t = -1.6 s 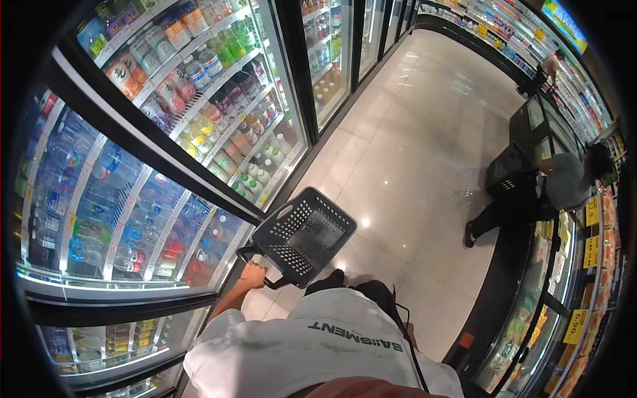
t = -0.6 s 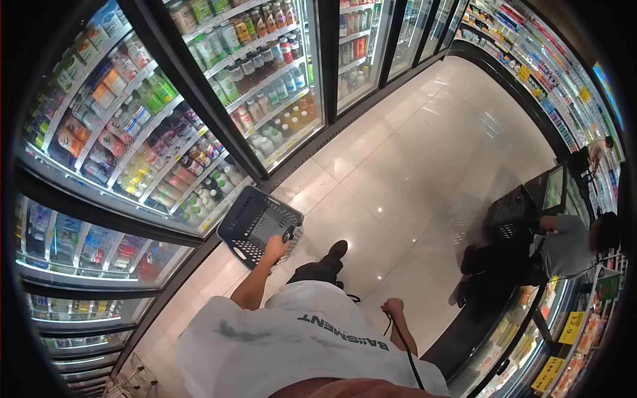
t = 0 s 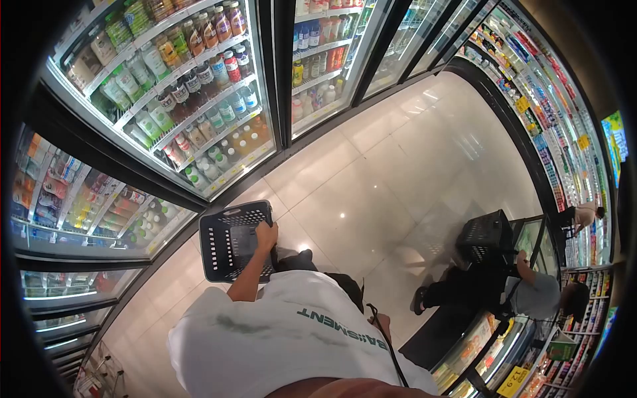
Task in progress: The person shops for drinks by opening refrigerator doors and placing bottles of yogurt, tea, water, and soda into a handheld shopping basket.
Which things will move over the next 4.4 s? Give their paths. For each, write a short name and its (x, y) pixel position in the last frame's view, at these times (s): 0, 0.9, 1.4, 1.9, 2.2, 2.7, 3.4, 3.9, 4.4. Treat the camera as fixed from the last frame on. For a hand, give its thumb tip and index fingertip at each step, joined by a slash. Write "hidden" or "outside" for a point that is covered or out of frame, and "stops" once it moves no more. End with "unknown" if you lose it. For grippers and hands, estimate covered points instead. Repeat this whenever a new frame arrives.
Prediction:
dark gray shopping basket: (237, 242) (313, 194) (330, 162) (344, 150) stops
left hand: (275, 222)/(271, 230) (318, 180)/(317, 189) (348, 141)/(350, 153) (379, 55)/(369, 51) (507, 26)/(500, 13) (512, 32)/(505, 20) (503, 21)/(496, 11) (498, 16)/(492, 7) (464, 35)/(449, 22)
right hand: (371, 319)/(375, 321) (438, 201)/(440, 203) (418, 130)/(418, 134) (405, 40)/(401, 41) (484, 5)/outside (498, 23)/(493, 18) (490, 19)/(484, 15) (490, 18)/(483, 14) (481, 11)/(473, 4)

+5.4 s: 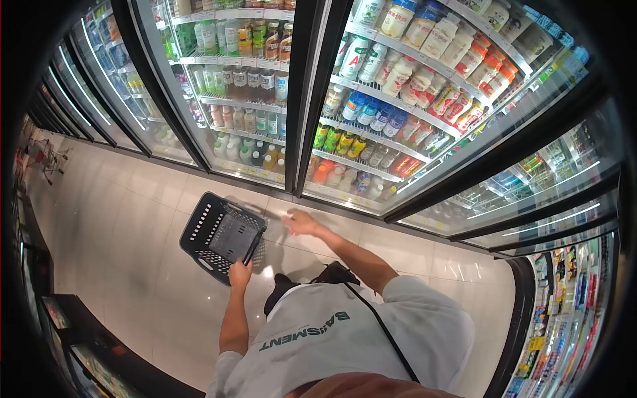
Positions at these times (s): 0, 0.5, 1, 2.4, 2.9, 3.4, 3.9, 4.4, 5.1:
black-framed glass refrigerator door: (398, 111) (411, 109) (402, 119) (398, 118) (402, 107) (400, 105) (400, 130) (392, 165) (391, 157)
white yogurt bottle with blue cap: (398, 17) (398, 17) (398, 17) (398, 17) (401, 17) (409, 19) (234, 112) (213, 234) (242, 253)
left hand: (250, 262)/(242, 262) (238, 261)/(232, 259) (239, 260)/(233, 258) (341, 93)/(334, 73) (418, 23)/outside (422, 26)/(417, 5) (244, 106)/(232, 96) (192, 219)/(194, 221) (226, 230)/(228, 238)
right hand: (282, 217)/(287, 214) (309, 87)/(324, 86) (313, 89)/(324, 90) (325, 197)/(338, 194) (327, 201)/(340, 201) (323, 194)/(338, 190) (313, 180)/(325, 177) (315, 155)/(325, 150) (307, 119)/(318, 112)

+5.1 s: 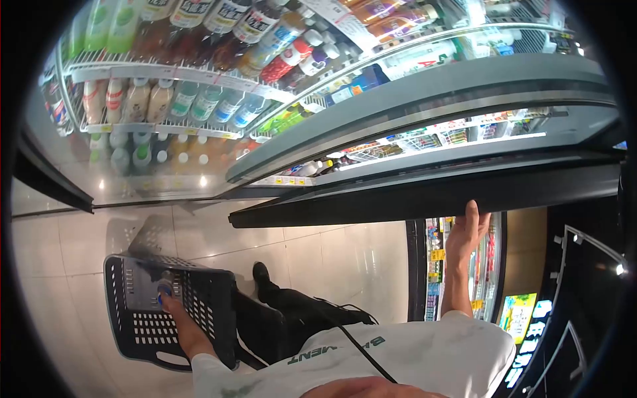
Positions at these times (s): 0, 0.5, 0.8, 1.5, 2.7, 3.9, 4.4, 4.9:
dark gray shopping basket: (171, 310) (171, 310) (171, 310) (171, 310) (171, 310) (171, 310) (171, 310) (176, 327)
black-framed glass refrigerator door: (448, 194) (554, 195) (578, 221) (524, 210) (522, 221) (436, 178) (575, 237) (589, 272)
white AD milk bottle with green cap: (485, 109) (485, 109) (485, 109) (485, 109) (460, 231) (175, 305) (181, 324) (235, 353)
left hand: (158, 288)/(163, 293) (130, 291)/(134, 290) (178, 318)/(167, 315) (473, 152)/(471, 134) (447, 230)/(440, 228) (169, 305)/(174, 305) (195, 318)/(197, 314) (276, 357)/(267, 358)
right hand: (473, 202)/(478, 191) (470, 195)/(474, 187) (483, 206)/(485, 201) (477, 283)/(478, 271) (483, 270)/(483, 259) (464, 138)/(459, 128) (466, 137)/(461, 129) (482, 146)/(475, 136)

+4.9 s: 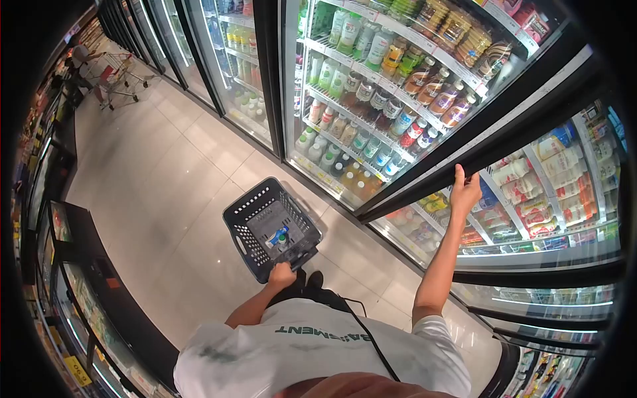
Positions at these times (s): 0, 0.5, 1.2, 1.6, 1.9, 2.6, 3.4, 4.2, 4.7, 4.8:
dark gray shopping basket: (271, 229) (233, 193) (202, 158) (200, 154) (203, 154) stops
black-framed glass refrigerator door: (513, 204) (515, 210) (485, 188) (494, 158) stops
black-framed glass refrigerator door: (383, 99) (383, 99) (383, 99) (383, 99) (383, 99) (389, 91) (380, 76) (359, 55) stops
left hand: (294, 271)/(289, 270) (235, 222)/(231, 215) (193, 168)/(191, 165) (191, 160)/(190, 156) (195, 163)/(193, 160) (208, 113)/(212, 106) (204, 88)/(210, 82) outside outside outside
right hand: (460, 163)/(466, 165) (459, 164)/(466, 168) (465, 166)/(476, 175) (436, 175)/(444, 187) (313, 113)/(323, 118) (262, 44)/(276, 42) (233, 68)/(243, 63) (208, 96)/(215, 95) stops

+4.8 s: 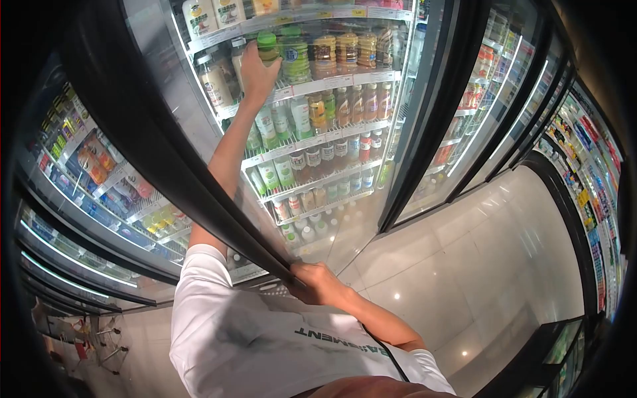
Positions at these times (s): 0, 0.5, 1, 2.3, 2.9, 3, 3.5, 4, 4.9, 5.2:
black-framed glass refrigerator door: (299, 137) (321, 166) (331, 229) (326, 167) (326, 186) (321, 184) (306, 173) (305, 172) (314, 208) (287, 236)
green tea bottle with green label: (269, 58) (201, 276) (245, 342) hidden (264, 333) stops
clear drink bottle with green cap: (267, 127) (267, 127) (267, 127) (267, 127) (267, 127) (267, 127) (267, 127) (270, 124) (207, 335) (236, 343)
left hand: (280, 58)/(262, 40) (207, 278)/(182, 271) (233, 336)/(219, 339) (237, 316)/(236, 316) (261, 255)/(257, 250) (267, 225)/(261, 214) (278, 126)/(251, 112) (278, 120)/(265, 107) (203, 332)/(185, 334) (232, 338)/(221, 346)
right hand: (290, 285)/(295, 277) (284, 281)/(286, 269) (259, 262)/(264, 258) (258, 259)/(259, 246) (318, 311)/(323, 301) (320, 310)/(322, 299) (307, 304)/(312, 291) (301, 297)/(305, 286) (272, 278)/(274, 271) (257, 257)/(263, 247)

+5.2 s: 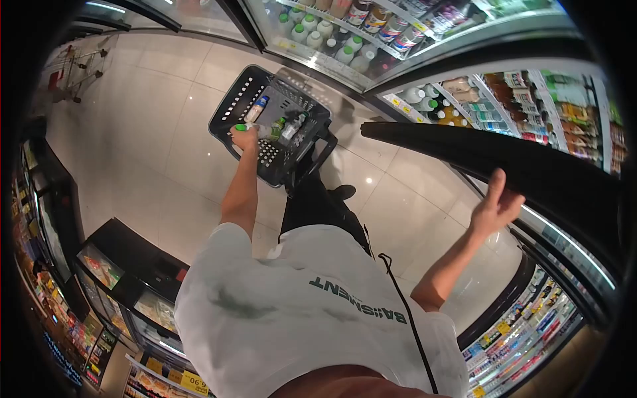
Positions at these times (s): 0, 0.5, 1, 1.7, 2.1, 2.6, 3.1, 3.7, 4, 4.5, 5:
dark gray shopping basket: (270, 123) (270, 123) (270, 123) (251, 117) (218, 106) (175, 88) (164, 79) (142, 96) (129, 102) (117, 108) (116, 117)
black-framed glass refrigerator door: (513, 174) (482, 135) (531, 131) (592, 164) (595, 164) (583, 163) (559, 145) stops
black-framed glass refrigerator door: (378, 30) (378, 30) (378, 30) (378, 30) (378, 30) (378, 30) (378, 30) (378, 30) outside outside outside
clear drink bottle with green cap: (256, 132) (287, 134) (281, 112) hidden hidden hidden hidden hidden hidden hidden hidden
left hand: (258, 127)/(236, 126) (284, 135)/(275, 143) (292, 134)/(291, 133) (280, 162)/(269, 156) (224, 151)/(218, 142) (170, 126)/(165, 117) (144, 119)/(142, 110) (147, 110)/(145, 107) (150, 94)/(149, 92) (141, 72)/(137, 69) (127, 57)/(128, 55)
right hand: (499, 170)/(509, 168) (518, 130)/(530, 122) (517, 109)/(525, 108) (525, 90)/(531, 91) (522, 87)/(528, 91) (520, 80)/(525, 91) (520, 85)/(526, 99) outside unknown

